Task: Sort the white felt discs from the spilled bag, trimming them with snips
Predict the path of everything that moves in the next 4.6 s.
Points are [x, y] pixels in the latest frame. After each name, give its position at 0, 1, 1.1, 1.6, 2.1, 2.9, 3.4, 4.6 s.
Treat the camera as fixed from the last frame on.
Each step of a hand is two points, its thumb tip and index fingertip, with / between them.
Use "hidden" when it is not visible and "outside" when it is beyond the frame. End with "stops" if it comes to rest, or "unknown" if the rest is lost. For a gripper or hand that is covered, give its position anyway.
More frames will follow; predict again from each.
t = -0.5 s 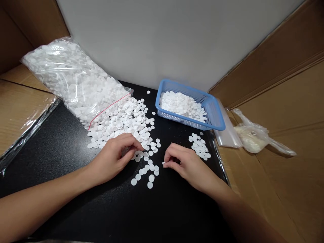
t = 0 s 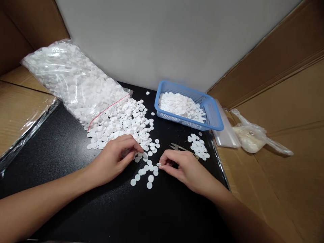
white felt disc: hidden hidden hidden hidden hidden [145, 158] [145, 158] [145, 165]
left hand: [134, 150]/[142, 155] [130, 140]/[139, 136] [130, 140]/[138, 137] [124, 137]/[133, 138] [130, 143]/[136, 144] [142, 155]/[147, 151] [147, 154]/[146, 149] [144, 164]/[149, 158]
right hand: [162, 164]/[163, 168] [159, 161]/[152, 161] [157, 166]/[150, 167] [171, 160]/[175, 166] [167, 151]/[160, 152] [145, 154]/[145, 160] [143, 158]/[144, 155] [145, 168]/[149, 168]

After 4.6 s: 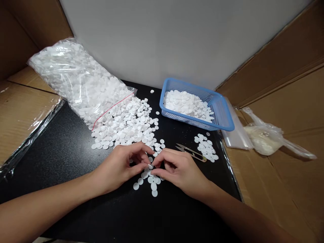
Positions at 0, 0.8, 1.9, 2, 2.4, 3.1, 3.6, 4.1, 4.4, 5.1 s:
left hand: [149, 165]/[154, 159] [151, 165]/[155, 158] [138, 148]/[143, 149] [137, 146]/[142, 147] [135, 140]/[138, 143] [150, 161]/[150, 162] [139, 146]/[145, 150] [140, 157]/[142, 159] [142, 159]/[142, 159] [141, 159]/[141, 163]
right hand: [150, 170]/[155, 169] [158, 157]/[160, 167] [189, 138]/[200, 144] [191, 136]/[200, 141] [174, 141]/[168, 143] [162, 155]/[165, 162] [164, 157]/[164, 162] [158, 154]/[154, 154] [158, 153]/[158, 159] [159, 160]/[156, 166]

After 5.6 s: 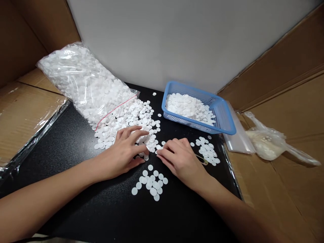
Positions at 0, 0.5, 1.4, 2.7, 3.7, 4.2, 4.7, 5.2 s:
left hand: [143, 157]/[147, 156] [143, 152]/[145, 154] [150, 161]/[148, 164] [138, 143]/[143, 147] [142, 161]/[148, 156] [141, 162]/[148, 156] [140, 152]/[142, 155] [143, 157]/[150, 158]
right hand: [159, 153]/[159, 157] [166, 152]/[165, 155] [157, 153]/[159, 151] [160, 152]/[160, 160] [160, 164]/[159, 166] [158, 165]/[158, 170] [158, 161]/[158, 167] [177, 162]/[161, 161]

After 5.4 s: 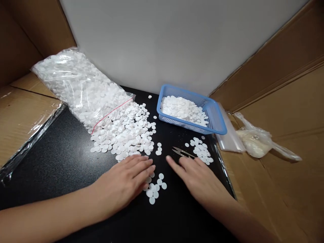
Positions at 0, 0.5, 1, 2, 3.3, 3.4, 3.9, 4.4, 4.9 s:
left hand: [148, 183]/[155, 168] [148, 224]/[156, 180] [147, 210]/[157, 197] [141, 161]/[139, 166] [138, 160]/[136, 165] [138, 158]/[138, 163] [139, 161]/[140, 164] [140, 157]/[142, 159] [137, 156]/[138, 159]
right hand: [186, 169]/[166, 158] [189, 173]/[164, 159] [169, 162]/[161, 160] [151, 153]/[152, 155] [144, 153]/[144, 156] [145, 154]/[147, 157] [152, 156]/[151, 160] [158, 158]/[162, 167] [165, 153]/[168, 161]

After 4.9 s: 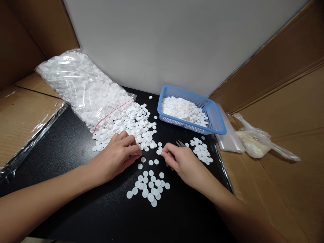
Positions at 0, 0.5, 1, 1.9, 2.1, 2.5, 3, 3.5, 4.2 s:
left hand: [138, 155]/[140, 158] [139, 160]/[139, 164] [141, 160]/[140, 164] [143, 160]/[144, 159] [144, 160]/[142, 160] [142, 158]/[142, 161] [143, 166]/[143, 166] [140, 160]/[141, 162] [132, 146]/[135, 152]
right hand: [165, 152]/[168, 161] [179, 138]/[178, 144] [153, 163]/[150, 166] [160, 156]/[157, 158] [161, 161]/[160, 164] [159, 164]/[158, 168] [160, 154]/[159, 155] [149, 162]/[151, 170] [162, 152]/[152, 155]

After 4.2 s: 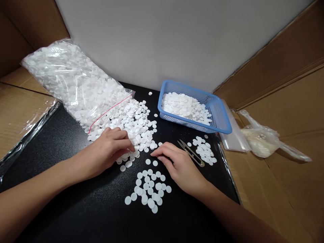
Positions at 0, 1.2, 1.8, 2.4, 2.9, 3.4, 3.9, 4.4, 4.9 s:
metal thread snips: [192, 153] [192, 153] [192, 153] [192, 153] [192, 153] [194, 152] [197, 145] [191, 149] [185, 151]
white felt disc: hidden hidden hidden [145, 162] [164, 151] [175, 147] [176, 150] [174, 146] [176, 148]
left hand: [130, 148]/[133, 154] [132, 167]/[132, 162] [142, 162]/[140, 156] [148, 163]/[150, 152] [173, 153]/[164, 154] [183, 148]/[179, 148] [184, 151]/[181, 150] [180, 147]/[180, 148] [184, 150]/[180, 151]
right hand: [162, 154]/[152, 158] [159, 149]/[159, 146] [161, 152]/[160, 157] [158, 157]/[157, 161] [184, 148]/[183, 145] [185, 149]/[197, 149] [192, 146]/[203, 151] [196, 154]/[182, 135] [191, 157]/[179, 140]

